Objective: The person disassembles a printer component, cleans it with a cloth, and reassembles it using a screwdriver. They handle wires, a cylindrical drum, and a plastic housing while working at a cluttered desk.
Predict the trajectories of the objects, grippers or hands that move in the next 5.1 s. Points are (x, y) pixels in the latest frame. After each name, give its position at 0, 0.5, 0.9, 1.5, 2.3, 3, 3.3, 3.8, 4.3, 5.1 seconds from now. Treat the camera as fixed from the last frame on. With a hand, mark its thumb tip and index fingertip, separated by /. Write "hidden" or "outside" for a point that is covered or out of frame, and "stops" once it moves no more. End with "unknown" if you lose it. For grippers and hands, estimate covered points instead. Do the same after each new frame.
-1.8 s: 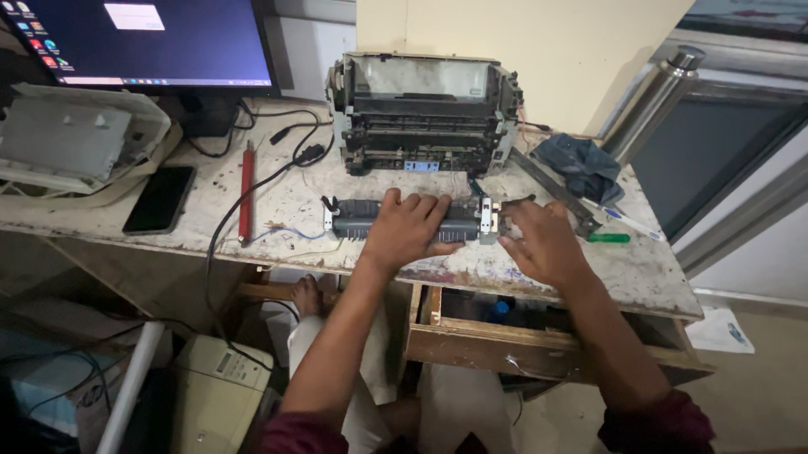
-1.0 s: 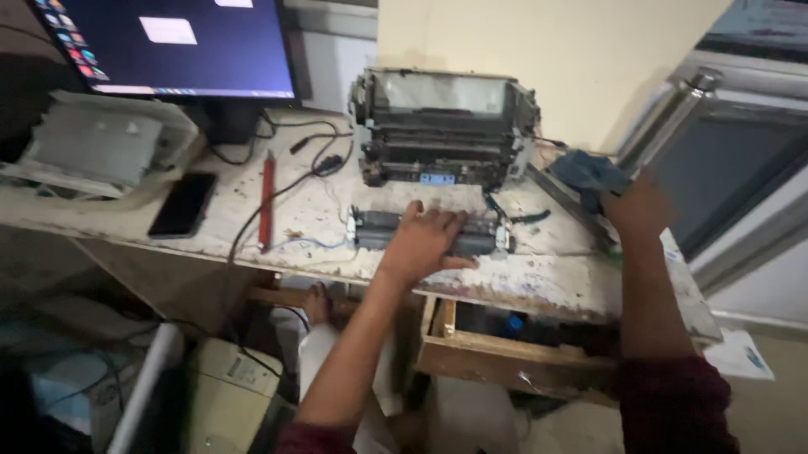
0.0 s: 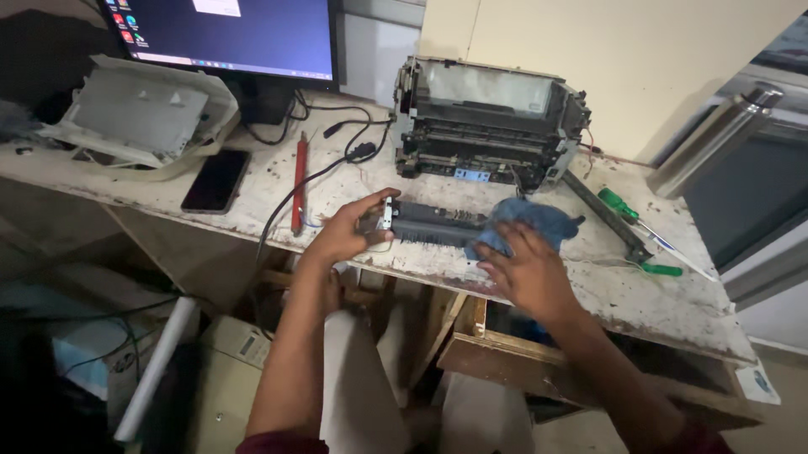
blue cleaning cloth: (530, 224) (443, 209) (478, 210) (520, 212) (518, 233) (656, 214) stops
left hand: (392, 242)/(394, 193) (390, 241)/(390, 193) (395, 240)/(394, 192) (397, 240)/(395, 193) (398, 241)/(394, 193) (396, 240)/(398, 195) (398, 241)/(400, 198) (398, 240)/(395, 193) (395, 247)/(403, 204) (392, 248)/(404, 208)
right hand: (490, 267)/(477, 245) (416, 242)/(401, 231) (450, 245)/(436, 235) (497, 252)/(482, 228) (520, 245)/(505, 231) (567, 257)/(568, 232) (555, 258)/(559, 233) (555, 244)/(553, 235) (550, 263)/(554, 236) (552, 255)/(552, 246)

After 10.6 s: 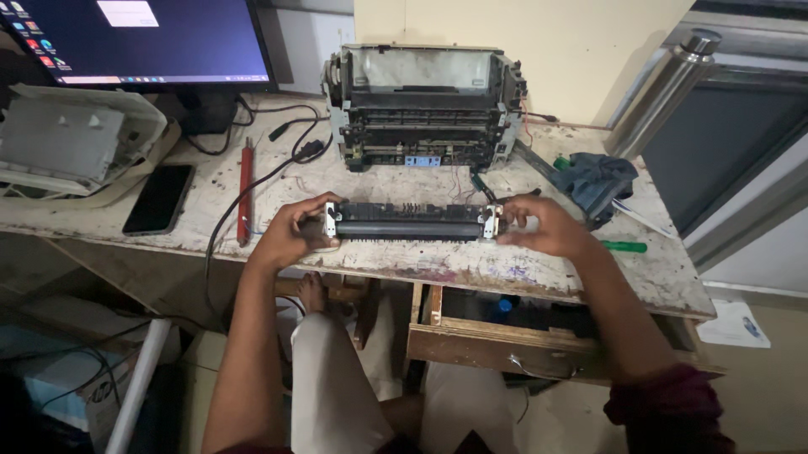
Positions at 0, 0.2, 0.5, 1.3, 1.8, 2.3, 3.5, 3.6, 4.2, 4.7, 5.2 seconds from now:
blue cleaning cloth: (598, 182) (598, 182) (598, 182) (598, 182) (598, 182) (598, 182) (486, 240) (418, 238) (489, 241) (627, 147) (622, 180)
left hand: (340, 246)/(342, 202) (339, 248)/(343, 202) (339, 247)/(342, 201) (338, 248)/(342, 209) (338, 247)/(341, 207) (338, 244)/(340, 204) (339, 245)/(338, 207) (344, 242)/(341, 205) (339, 238)/(338, 202) (342, 237)/(341, 190) (338, 231)/(336, 183)
right hand: (503, 243)/(505, 222) (500, 245)/(501, 226) (499, 233)/(500, 236) (505, 233)/(507, 236) (510, 213)/(514, 233) (500, 228)/(499, 224) (434, 275)/(433, 237) (383, 254)/(381, 233) (489, 297)/(484, 264) (668, 172)/(671, 154) (636, 206)/(642, 184)

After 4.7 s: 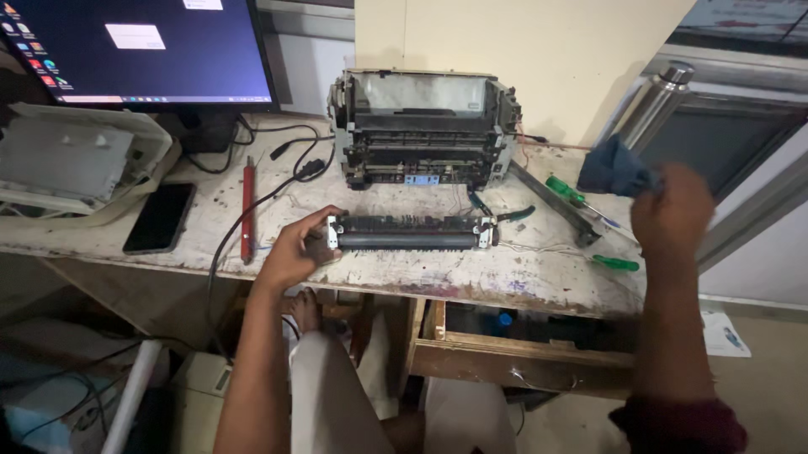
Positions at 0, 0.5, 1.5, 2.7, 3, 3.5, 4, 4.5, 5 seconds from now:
blue cleaning cloth: (616, 170) (611, 201) (613, 222) stops
black plastic cover with yellow label: (554, 202) (554, 202) (543, 193) (601, 172) (395, 243) (369, 239) (389, 239) (393, 238) (395, 233)
left hand: (343, 257)/(342, 212) (339, 252)/(337, 205) (332, 250)/(330, 203) (327, 248)/(317, 219) (327, 249)/(314, 234) (319, 249)/(315, 233) (328, 250)/(319, 235) (333, 255)/(329, 198) (332, 250)/(328, 203)
right hand: (652, 192)/(655, 176) (623, 224)/(628, 203) (560, 214)/(555, 203) (635, 187)/(647, 166) (439, 265)/(445, 217) (403, 265)/(403, 216) (406, 254)/(404, 214) (406, 252)/(407, 213) (409, 247)/(415, 206)

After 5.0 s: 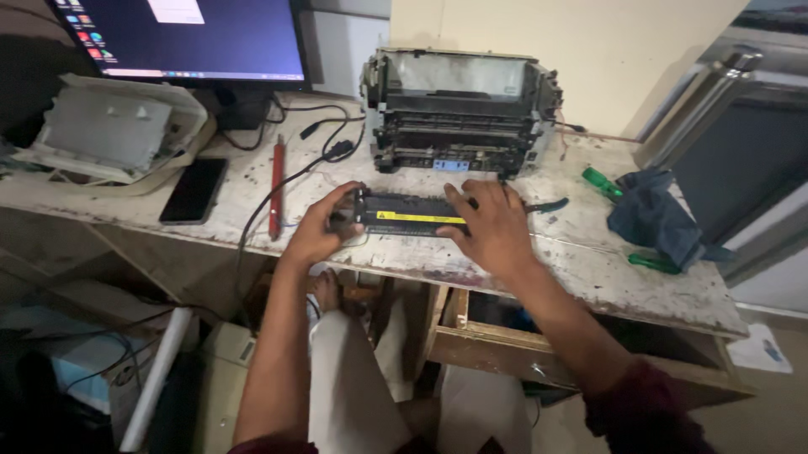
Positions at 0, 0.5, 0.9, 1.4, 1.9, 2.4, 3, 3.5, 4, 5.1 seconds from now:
left hand: (363, 232)/(360, 184) (363, 233)/(361, 188) (362, 222)/(361, 185) (360, 208)/(362, 194) (361, 208)/(362, 188) (364, 219)/(359, 188) (365, 219)/(364, 185) (363, 216)/(364, 190) (358, 211)/(364, 198) (365, 225)/(362, 186)
right hand: (441, 232)/(449, 190) (509, 247)/(505, 185) (508, 237)/(503, 192) (505, 232)/(500, 192) (514, 221)/(503, 191) (515, 230)/(526, 210) (512, 220)/(523, 201) (511, 226)/(521, 194) (512, 197)/(508, 195) (514, 216)/(508, 186)

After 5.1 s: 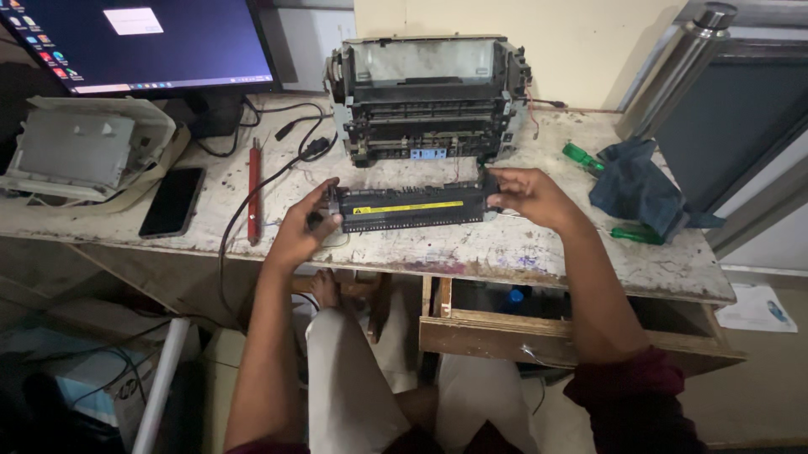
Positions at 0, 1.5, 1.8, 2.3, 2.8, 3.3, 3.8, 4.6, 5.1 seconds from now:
long green-handled screwdriver: (586, 160) (586, 160) (586, 160) (555, 146) (541, 152) (502, 151) (456, 186) (451, 193) (446, 188)
left hand: (341, 220)/(336, 182) (335, 207)/(341, 200) (337, 207)/(338, 196) (337, 207)/(341, 192) (336, 208)/(341, 196) (339, 210)/(341, 193) (331, 212)/(336, 190) (326, 205)/(328, 187) (185, 205)/(191, 191)
right hand: (492, 201)/(485, 172) (547, 162)/(551, 143) (575, 181)/(592, 147) (565, 160)/(569, 143) (548, 148)/(586, 114) (512, 153)/(533, 114) (475, 181)/(482, 166) (476, 186)/(477, 172) (464, 187)/(475, 173)

